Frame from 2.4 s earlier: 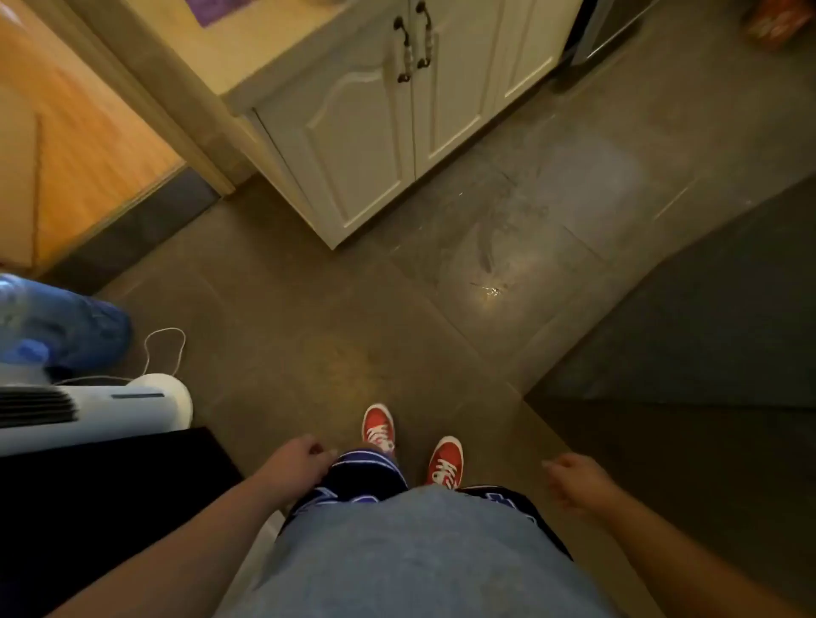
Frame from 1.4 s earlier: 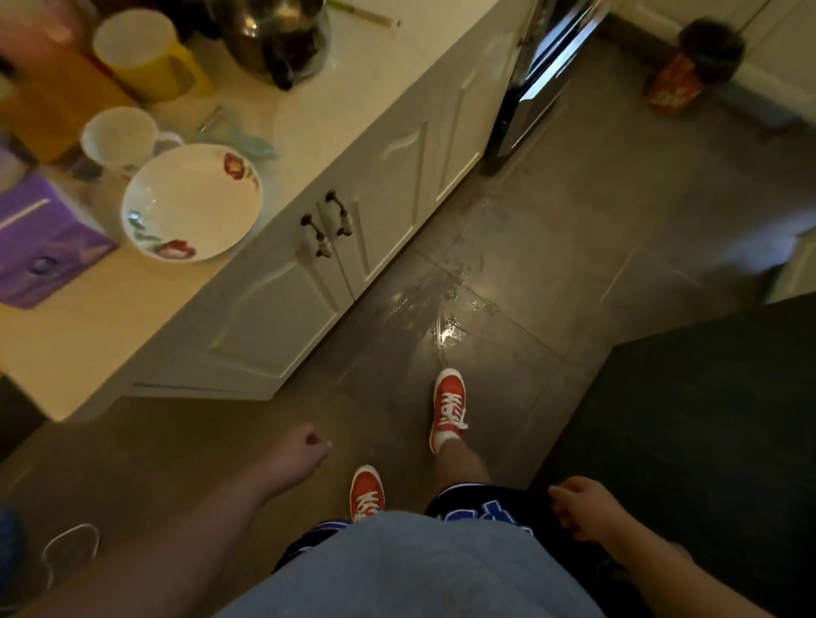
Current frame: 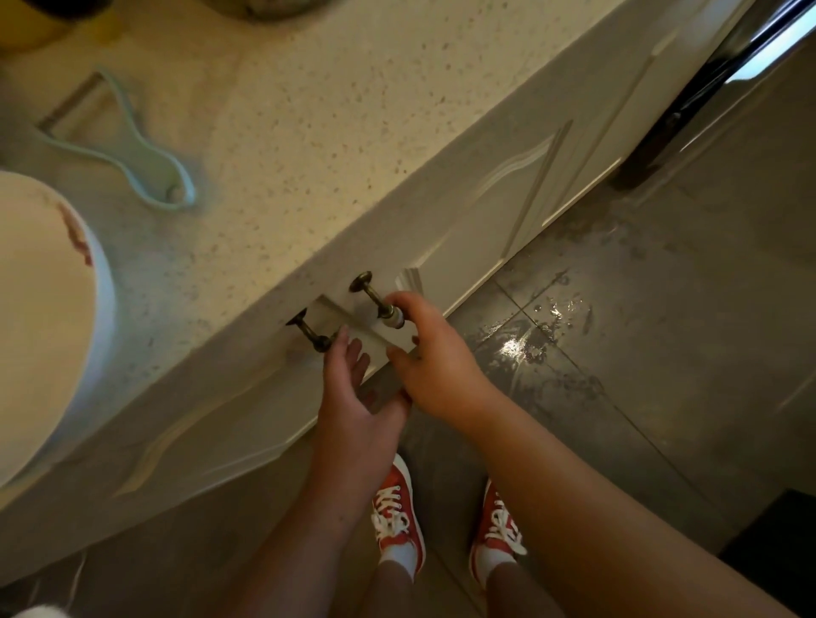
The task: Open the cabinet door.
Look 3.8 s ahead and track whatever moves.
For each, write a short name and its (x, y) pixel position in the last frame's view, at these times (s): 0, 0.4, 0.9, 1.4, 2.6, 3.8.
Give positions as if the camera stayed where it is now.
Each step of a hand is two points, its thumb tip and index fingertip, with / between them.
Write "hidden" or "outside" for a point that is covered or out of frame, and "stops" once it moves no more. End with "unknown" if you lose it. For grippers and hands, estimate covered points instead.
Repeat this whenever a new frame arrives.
white cabinet door with handle: (465, 232) (479, 236) (541, 240) (624, 244) (744, 167) (618, 230)
left hand: (411, 387)/(345, 320) (416, 408)/(386, 337) (511, 477)/(524, 413) (638, 445)/(750, 410) outside (366, 382)/(311, 353)
right hand: (391, 349)/(382, 299) (415, 383)/(424, 336) (482, 424)/(524, 382) (606, 425)/(667, 390) outside (383, 349)/(372, 304)

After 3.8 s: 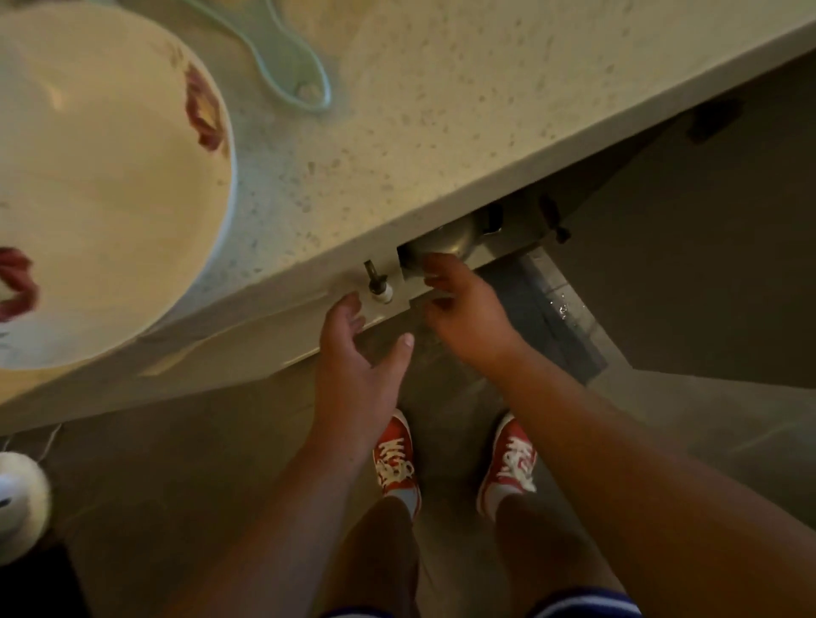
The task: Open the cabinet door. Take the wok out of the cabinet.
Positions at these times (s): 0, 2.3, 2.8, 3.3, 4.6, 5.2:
white cabinet door with handle: (242, 350) (153, 494) (119, 525) (141, 470) (173, 495) (173, 495)
black wok with wooden handle: hidden (184, 333) (184, 333) (184, 333) (252, 282) (258, 276)
left hand: (409, 334)/(360, 292) outside outside outside (350, 252)/(361, 268) (352, 253)/(357, 261)
right hand: (424, 306)/(423, 259) outside unknown

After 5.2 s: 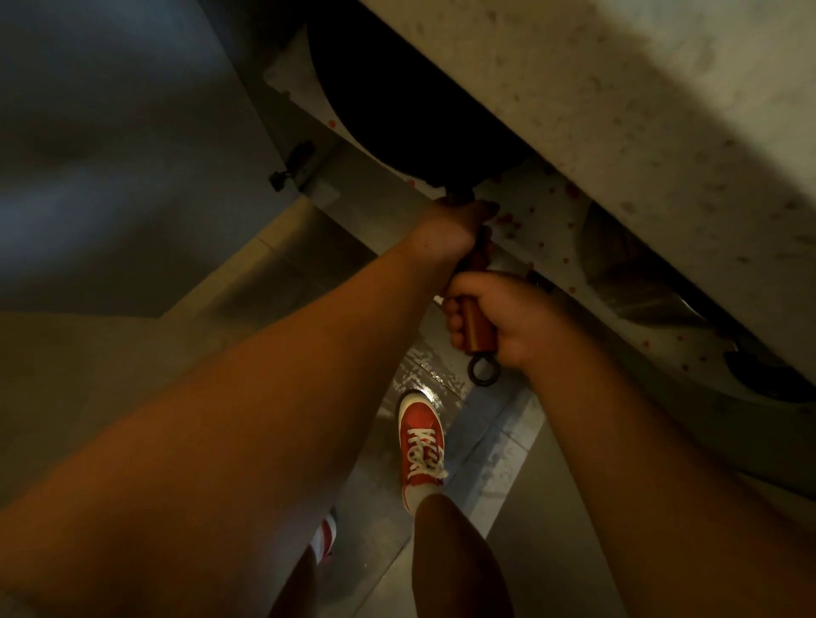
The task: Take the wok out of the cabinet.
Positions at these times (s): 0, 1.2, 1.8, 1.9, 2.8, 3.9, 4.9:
left hand: (489, 211)/(485, 221) outside unknown

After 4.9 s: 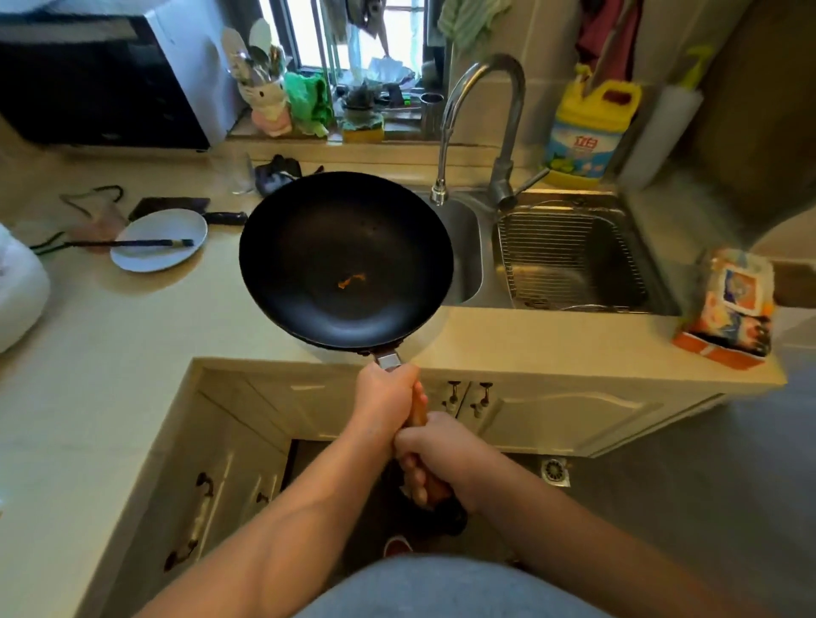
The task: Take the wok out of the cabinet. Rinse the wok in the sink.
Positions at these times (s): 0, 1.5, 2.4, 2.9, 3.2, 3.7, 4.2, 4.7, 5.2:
black wok with wooden handle: (345, 261) (412, 216) (409, 239) (410, 240) (411, 238) (410, 238) (414, 229) (408, 229) (407, 214)
left hand: (415, 375)/(417, 375) (434, 269)/(435, 263) (412, 281)/(413, 279) (411, 275)/(412, 283) (413, 273)/(414, 281) (417, 275)/(417, 280) (443, 269)/(443, 274) (466, 278)/(467, 282) (471, 269)/(471, 274)
right hand: (390, 449)/(397, 455) (411, 274)/(414, 264) (522, 181)/(523, 186) (536, 170)/(535, 176) (537, 181)/(536, 182) (460, 238)/(461, 260) (429, 274)/(427, 272) (465, 297)/(458, 295) (477, 296)/(466, 290)

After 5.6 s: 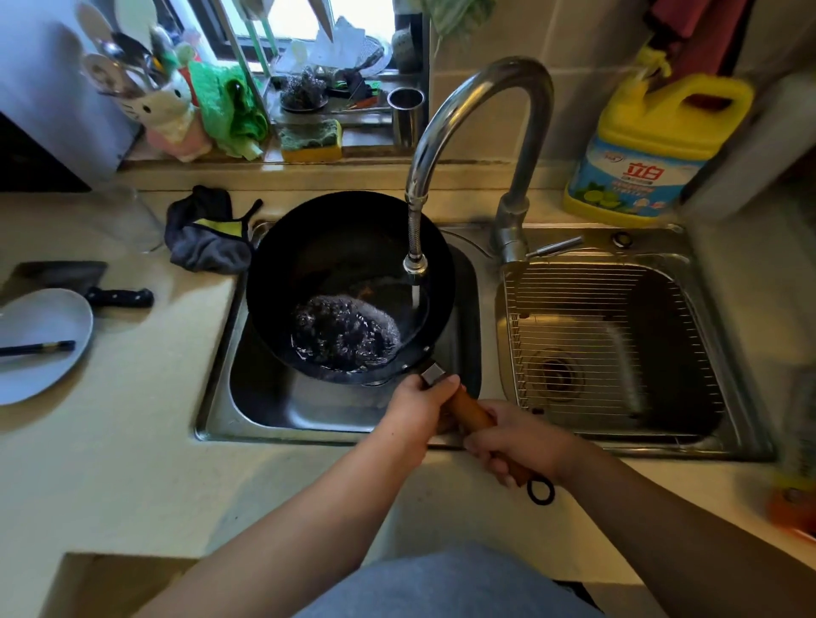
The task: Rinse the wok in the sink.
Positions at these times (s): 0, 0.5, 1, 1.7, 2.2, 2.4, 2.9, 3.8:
black wok with wooden handle: (351, 288) (347, 301) (374, 347) (358, 300) (311, 292) (306, 299) (351, 320) (351, 319)
left hand: (456, 380)/(453, 380) (449, 384)/(441, 389) (469, 407)/(470, 418) (463, 392)/(461, 390) (430, 379)/(426, 381) (426, 381)/(425, 385) (434, 404)/(434, 408) (424, 381)/(423, 388)
right hand: (462, 448)/(451, 432) (458, 460)/(434, 442) (477, 486)/(469, 471) (477, 461)/(465, 434) (449, 449)/(433, 422) (447, 456)/(429, 435) (439, 479)/(432, 460) (419, 444)/(421, 418)

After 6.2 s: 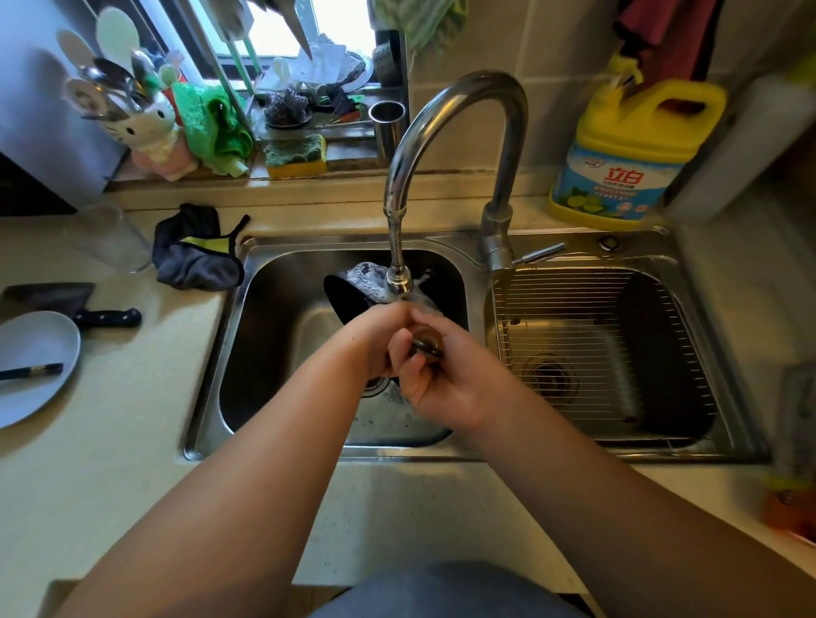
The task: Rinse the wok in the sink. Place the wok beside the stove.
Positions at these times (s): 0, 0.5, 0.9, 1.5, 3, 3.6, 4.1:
black wok with wooden handle: hidden (357, 327) (361, 360) (355, 363) (315, 338) (281, 325) (281, 321)

